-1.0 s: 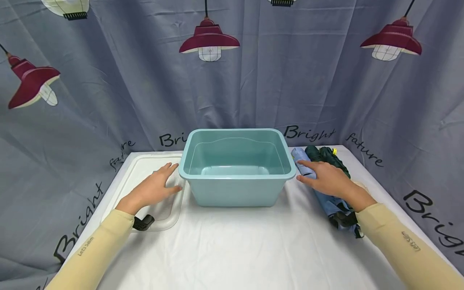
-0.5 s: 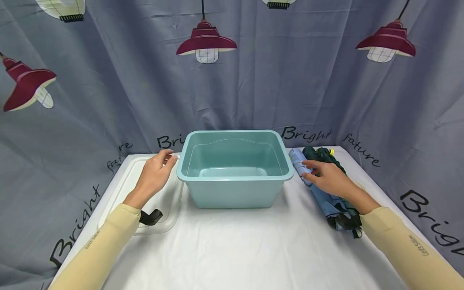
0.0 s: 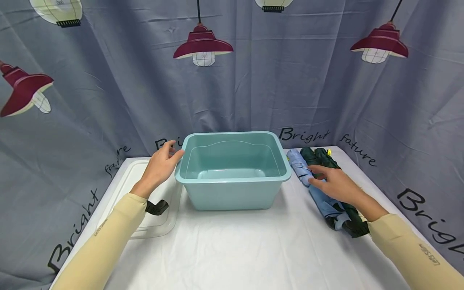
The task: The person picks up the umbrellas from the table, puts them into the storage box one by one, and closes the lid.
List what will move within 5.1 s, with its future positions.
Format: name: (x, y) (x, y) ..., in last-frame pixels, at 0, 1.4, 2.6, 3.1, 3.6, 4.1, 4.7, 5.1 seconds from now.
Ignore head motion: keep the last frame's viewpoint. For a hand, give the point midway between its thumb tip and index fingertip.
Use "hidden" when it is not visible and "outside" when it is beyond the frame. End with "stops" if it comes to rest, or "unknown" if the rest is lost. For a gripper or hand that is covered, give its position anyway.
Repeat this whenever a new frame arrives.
light blue folded umbrella with black trim: (326, 205) (326, 205) (322, 203) (319, 202) (318, 201) (318, 198) (315, 187) (313, 180)
left hand: (185, 145) (193, 150) stops
right hand: (313, 174) (324, 184) (321, 188) (317, 188) (317, 187) (317, 183) (313, 171) (312, 164)

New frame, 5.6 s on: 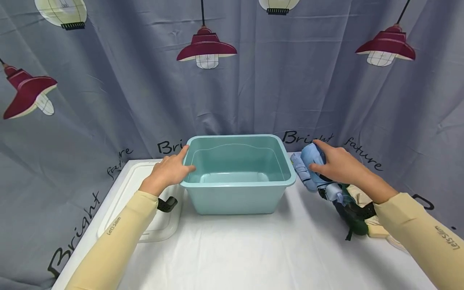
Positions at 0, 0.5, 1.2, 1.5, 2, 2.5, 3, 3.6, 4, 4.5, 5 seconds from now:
light blue folded umbrella with black trim: (319, 170) (314, 153) (285, 140) (276, 138) (265, 137) (249, 141) (236, 148) (220, 161) (215, 170) (207, 174) (202, 176)
right hand: (317, 152) (312, 134) (283, 121) (274, 121) (261, 120) (245, 127) (232, 137) (217, 156) (214, 164) (209, 170) (205, 173)

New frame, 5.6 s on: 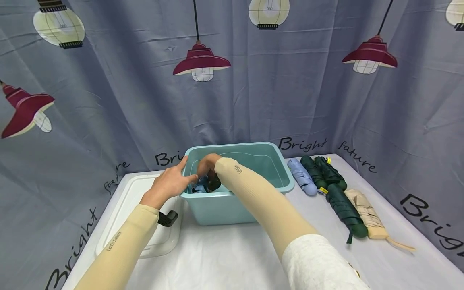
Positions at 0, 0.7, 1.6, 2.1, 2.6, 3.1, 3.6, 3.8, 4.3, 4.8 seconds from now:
right hand: (203, 181) (201, 179) (202, 180) (204, 176) (209, 178) (221, 178) (239, 176) (246, 175) (264, 173) (276, 170)

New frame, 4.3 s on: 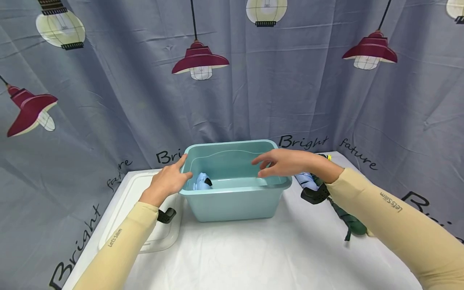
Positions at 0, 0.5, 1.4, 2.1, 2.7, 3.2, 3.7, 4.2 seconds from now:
right hand: (260, 170) (272, 168) (307, 160) (320, 168) (328, 175) (335, 180) (340, 186) (345, 194)

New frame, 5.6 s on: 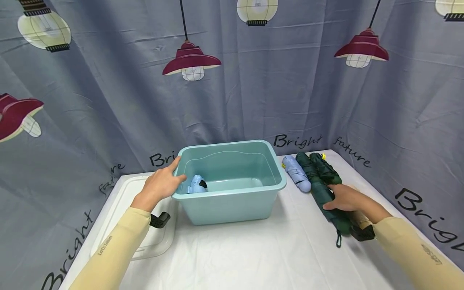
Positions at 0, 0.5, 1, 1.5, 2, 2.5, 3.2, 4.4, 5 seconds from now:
dark green folded umbrella with wrist loop: (331, 207) (330, 206) (331, 207) (330, 204) (326, 196) (320, 183) (311, 172) (280, 158) (259, 157)
right hand: (333, 196) (333, 196) (333, 196) (332, 192) (325, 183) (319, 171) (310, 159) (277, 146) (257, 147)

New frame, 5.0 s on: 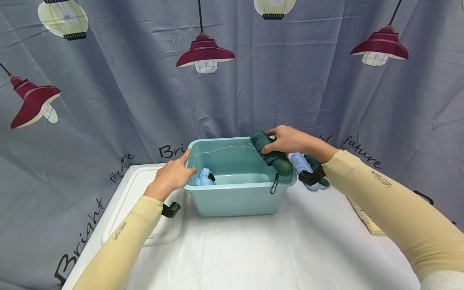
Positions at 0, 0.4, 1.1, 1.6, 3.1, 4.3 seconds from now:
dark green folded umbrella with wrist loop: (271, 153) (253, 155) (233, 160) (228, 168) (221, 178) (221, 177)
right hand: (269, 143) (252, 147) (235, 160) (228, 167) (218, 177) (227, 172)

